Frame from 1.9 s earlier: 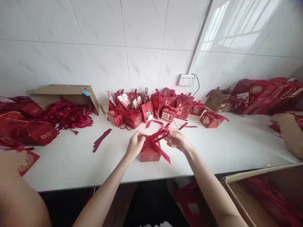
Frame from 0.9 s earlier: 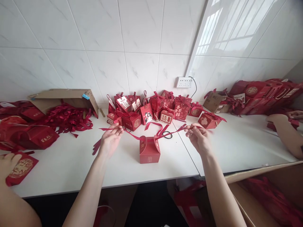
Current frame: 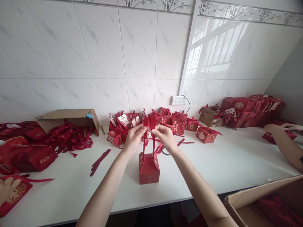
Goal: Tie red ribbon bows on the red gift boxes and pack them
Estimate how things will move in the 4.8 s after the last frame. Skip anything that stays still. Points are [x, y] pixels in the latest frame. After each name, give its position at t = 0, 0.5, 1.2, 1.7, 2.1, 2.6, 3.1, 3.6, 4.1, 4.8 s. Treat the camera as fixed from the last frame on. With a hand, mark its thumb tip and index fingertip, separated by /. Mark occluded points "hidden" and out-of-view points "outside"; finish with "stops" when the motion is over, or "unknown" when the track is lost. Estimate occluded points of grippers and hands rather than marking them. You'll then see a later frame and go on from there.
red satin ribbon: [149, 134] [150, 135] [150, 135] [146, 132] [146, 138] [149, 142] [151, 139] [150, 156] [150, 160] [149, 161]
left hand: [148, 127]/[148, 131] [149, 127]/[149, 130] [152, 128]/[151, 137] unknown
right hand: [151, 130]/[153, 133] [152, 130]/[154, 135] [149, 131]/[154, 130] [150, 130]/[151, 131] [151, 139]/[150, 140] [149, 138]/[153, 138] [159, 134]/[156, 136] [183, 151]/[184, 150] [190, 160]/[193, 158] [157, 157]/[160, 165]

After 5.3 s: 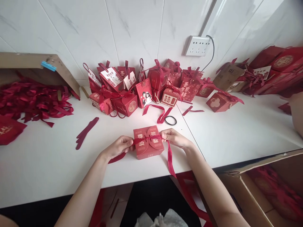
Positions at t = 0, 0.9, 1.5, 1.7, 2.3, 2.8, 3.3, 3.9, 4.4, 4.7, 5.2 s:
red gift box with gold characters: [149, 143] [149, 143] [149, 147] stops
left hand: [135, 140]/[130, 150] [136, 139]/[130, 149] [134, 139]/[135, 140] [133, 143]/[135, 141] [147, 128]/[148, 131] [146, 127]/[146, 128] [147, 137]/[144, 137] [146, 133]/[149, 139] [143, 133]/[148, 139] [141, 134]/[143, 142] [135, 143]/[136, 145]
right hand: [162, 135]/[164, 142] [162, 135]/[165, 142] [150, 135]/[149, 139] [148, 133]/[146, 138] [147, 136]/[149, 128] [148, 136]/[155, 129] [150, 134]/[153, 131] [151, 135]/[153, 134] [151, 141]/[149, 142] [155, 138]/[151, 140] [162, 137]/[158, 140]

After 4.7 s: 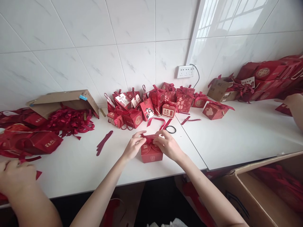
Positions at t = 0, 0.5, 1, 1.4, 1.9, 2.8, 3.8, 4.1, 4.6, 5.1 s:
red gift box with gold characters: [151, 151] [151, 151] [151, 151] [151, 151] [152, 150] [158, 160] [162, 163] [162, 162] [161, 161] [160, 161]
red satin ribbon: [150, 139] [150, 142] [149, 143] [149, 143] [151, 143] [159, 154] [163, 153] [162, 152] [162, 152] [158, 153]
left hand: [145, 138]/[147, 146] [141, 145]/[142, 147] [145, 142]/[143, 147] [144, 143]/[143, 149] [143, 143]/[139, 150] [149, 153]/[147, 155] [158, 154]/[160, 156] [158, 154]/[159, 156] [158, 153]/[159, 156] [152, 151]/[150, 149]
right hand: [156, 140]/[153, 143] [161, 140]/[159, 142] [154, 142]/[162, 149] [153, 141]/[160, 148] [157, 139]/[161, 145] [168, 139]/[171, 144] [150, 142]/[149, 145] [154, 134]/[155, 136] [170, 143]/[173, 149] [173, 138]/[173, 139]

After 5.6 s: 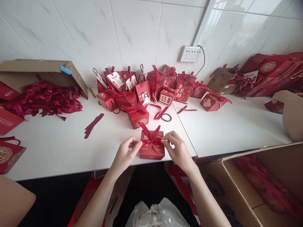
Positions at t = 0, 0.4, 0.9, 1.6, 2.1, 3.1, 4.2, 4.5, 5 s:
right hand: [163, 140]/[160, 142] [162, 137]/[163, 146] [159, 145]/[161, 149] [159, 144]/[159, 144] [160, 139]/[163, 145] [159, 140]/[162, 140] [160, 135]/[168, 147] [162, 141]/[168, 148] [166, 139]/[169, 147]

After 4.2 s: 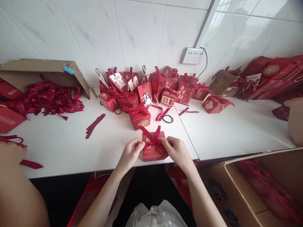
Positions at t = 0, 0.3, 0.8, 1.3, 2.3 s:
right hand: [162, 137]/[171, 149] [164, 142]/[170, 150] [168, 140]/[171, 149] [162, 145]/[168, 150] [168, 142]/[174, 151]

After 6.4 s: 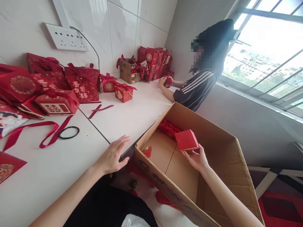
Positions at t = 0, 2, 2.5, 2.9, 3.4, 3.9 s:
red gift box with gold emblem and bow: [9, 168] [9, 168] [18, 162] [39, 160] [48, 171] [65, 192]
left hand: [127, 155]/[133, 141] [92, 170]/[92, 151] outside outside outside outside

